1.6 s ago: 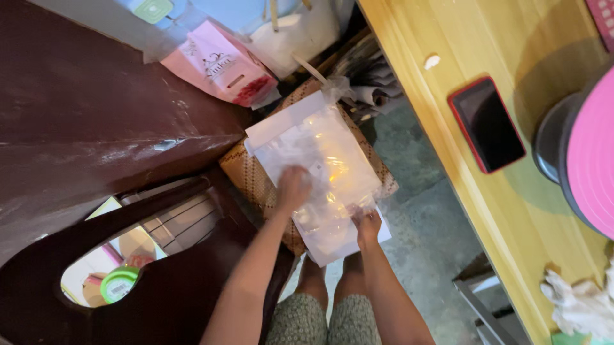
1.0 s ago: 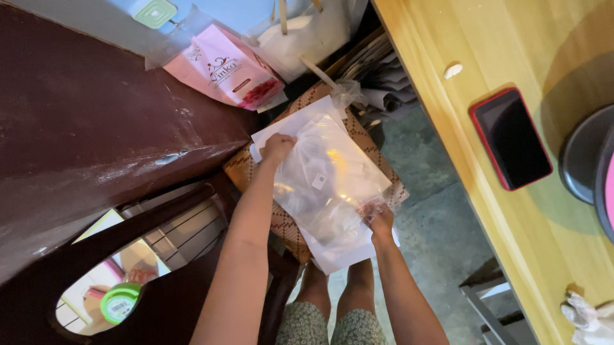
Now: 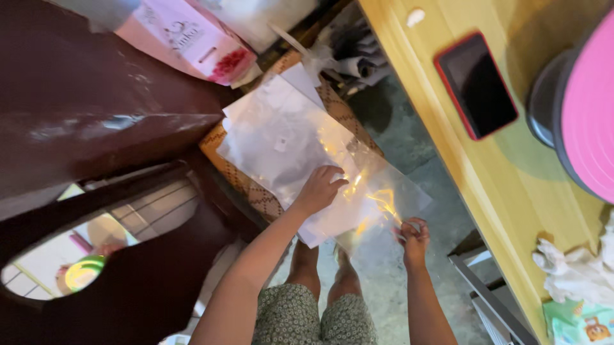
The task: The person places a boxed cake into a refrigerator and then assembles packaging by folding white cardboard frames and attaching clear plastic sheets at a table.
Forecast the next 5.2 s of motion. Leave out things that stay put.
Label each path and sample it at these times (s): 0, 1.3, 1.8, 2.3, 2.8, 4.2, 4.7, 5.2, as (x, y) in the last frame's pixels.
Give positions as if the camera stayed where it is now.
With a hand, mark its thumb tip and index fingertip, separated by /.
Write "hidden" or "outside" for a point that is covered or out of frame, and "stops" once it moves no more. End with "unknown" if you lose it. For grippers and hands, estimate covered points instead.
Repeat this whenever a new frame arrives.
clear stiff plastic sheet: (350, 192) (412, 297) (382, 303) outside outside outside outside outside
clear bag of plastic sheets: (288, 149) (290, 147) (273, 187) (273, 187) hidden hidden hidden hidden
left hand: (334, 192)/(345, 185) (299, 173)/(300, 166) (299, 273)/(289, 257) outside outside outside outside outside
right hand: (403, 225)/(409, 220) (448, 306)/(453, 295) (424, 317)/(428, 300) outside outside outside outside outside

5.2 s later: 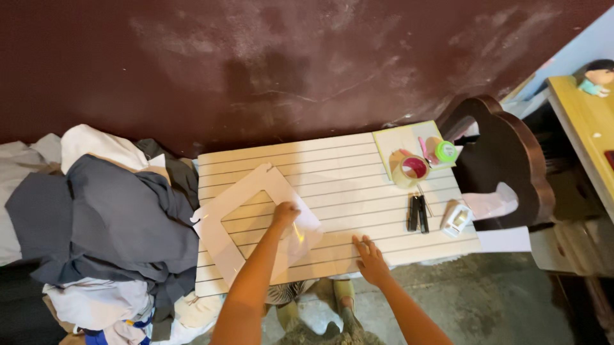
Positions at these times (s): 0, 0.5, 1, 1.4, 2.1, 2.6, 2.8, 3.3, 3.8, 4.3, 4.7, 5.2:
clear stiff plastic sheet: (328, 216) (330, 214) (330, 216) (333, 218) (384, 221) (367, 212) (361, 211) (357, 197) (366, 207) (372, 234) (346, 222) (337, 228)
left hand: (303, 208)/(294, 206) (302, 205)/(281, 196) (303, 211)/(284, 204) (311, 209)/(301, 216) (369, 224)/(386, 215) (343, 217)/(341, 190) (320, 197)/(308, 179) (310, 190)/(311, 188) (330, 216)/(315, 181) (351, 194)/(350, 187) (333, 203)/(328, 185) (323, 249)/(320, 207)
right hand: (357, 263)/(354, 235) (361, 263)/(358, 232) (362, 271)/(356, 236) (362, 271)/(356, 237) (448, 201)/(404, 190) (422, 215)/(415, 198) (418, 216)/(411, 198) (430, 197)/(412, 191) (411, 210)/(413, 200) (419, 207)/(419, 197) (374, 218)/(384, 197) (360, 223)/(352, 207)

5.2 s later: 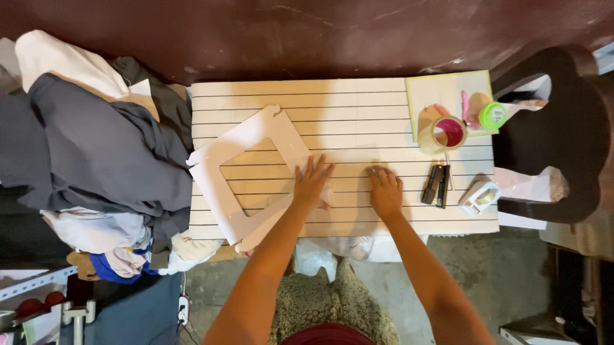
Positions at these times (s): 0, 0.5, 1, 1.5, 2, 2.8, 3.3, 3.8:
clear stiff plastic sheet: (347, 192) (346, 190) (348, 187) (357, 196) (425, 241) (427, 268) (404, 253) (416, 179)
left hand: (327, 211)/(332, 165) (329, 210)/(333, 162) (331, 205)/(334, 160) (357, 171)/(355, 161) (427, 213)/(425, 200) (426, 239)/(417, 225) (434, 213)/(420, 178) (430, 204)/(444, 197)
right hand: (375, 190)/(369, 171) (373, 178)/(367, 161) (371, 185)/(370, 166) (373, 196)/(394, 171) (500, 228)/(495, 214) (508, 254)/(520, 256) (473, 259)/(485, 275) (452, 288)/(474, 266)

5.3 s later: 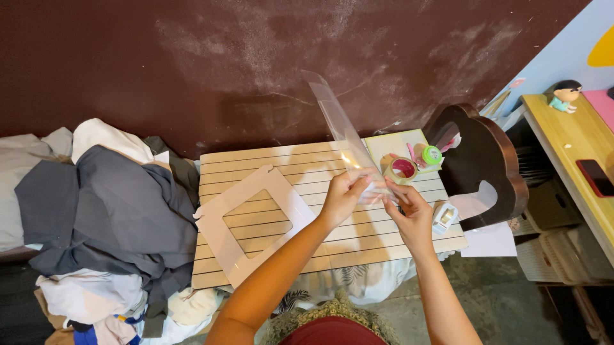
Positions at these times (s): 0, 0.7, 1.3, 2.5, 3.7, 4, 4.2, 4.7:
clear stiff plastic sheet: (347, 142) (342, 152) (343, 169) (341, 167) (326, 180) (336, 181) (338, 185) (333, 242)
left hand: (367, 179)/(375, 172) (362, 183)/(368, 174) (364, 188)/(366, 175) (372, 199)/(371, 181) (348, 212)/(350, 205) (345, 215)/(349, 208) (333, 221)/(339, 216) (302, 248)/(296, 241)
right hand: (384, 201)/(387, 184) (390, 207)/(389, 192) (380, 203)/(383, 198) (379, 206)/(383, 207) (354, 218)/(362, 212) (353, 219)/(357, 218) (365, 218)/(368, 218) (356, 236)/(361, 236)

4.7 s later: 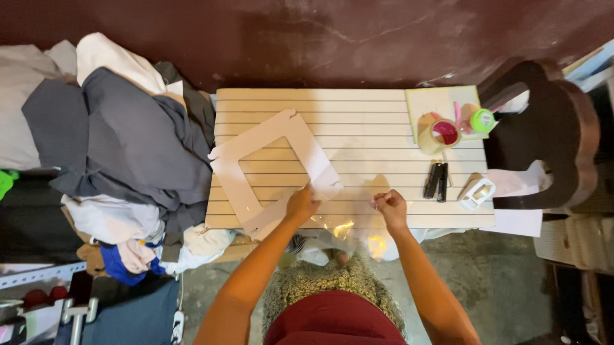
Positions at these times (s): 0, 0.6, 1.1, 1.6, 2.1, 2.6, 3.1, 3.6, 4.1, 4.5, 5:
clear stiff plastic sheet: (353, 201) (361, 192) (364, 196) (368, 198) (369, 196) (370, 197) (370, 197) (368, 198) (369, 197) (376, 197) (402, 173)
thin clear protective film: hidden (373, 202) (383, 204) (379, 213) (388, 215) (416, 239) (422, 238) (407, 241) (410, 227) (414, 225) (412, 189)
left hand: (319, 202)/(314, 193) (333, 213)/(340, 176) (337, 209)/(342, 171) (331, 210)/(348, 174) (331, 211)/(358, 170) (332, 211)/(358, 169) (332, 207)/(358, 168) (330, 206)/(358, 170) (331, 207)/(358, 169) (338, 201)/(356, 169) (409, 175)/(396, 149)
right hand: (379, 199)/(384, 199) (351, 197)/(360, 198) (395, 208)/(395, 214) (374, 192)/(379, 193) (401, 206)/(398, 209) (444, 235)/(442, 243) (450, 240)/(459, 237) (406, 247)/(413, 242) (412, 230)/(409, 227) (425, 210)/(405, 210) (434, 171)/(406, 160)

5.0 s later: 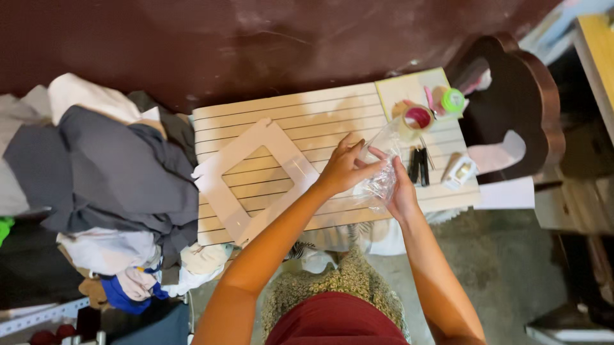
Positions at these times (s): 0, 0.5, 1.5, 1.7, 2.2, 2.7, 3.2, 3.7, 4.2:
clear stiff plastic sheet: (369, 165) (339, 157) (332, 175) (329, 176) (323, 165) (301, 155) (293, 157) (282, 159) (243, 155)
thin clear protective film: (380, 178) (357, 194) (344, 185) (344, 183) (368, 175) (406, 168) (424, 173) (433, 170) (520, 146)
left hand: (376, 166)/(363, 142) (340, 157)/(339, 137) (296, 154)/(298, 159) (287, 149)/(292, 157) (269, 151)/(278, 156) (240, 145)/(252, 151) (233, 150)/(245, 155) (222, 154)/(233, 157) (210, 153)/(220, 155)
right hand: (397, 157)/(370, 151) (369, 163)/(349, 146) (364, 177)/(359, 188) (373, 178)/(369, 189) (408, 179)/(405, 189) (440, 175)/(436, 181) (466, 175)/(462, 185) (494, 175)/(489, 185) (558, 189)/(548, 176)

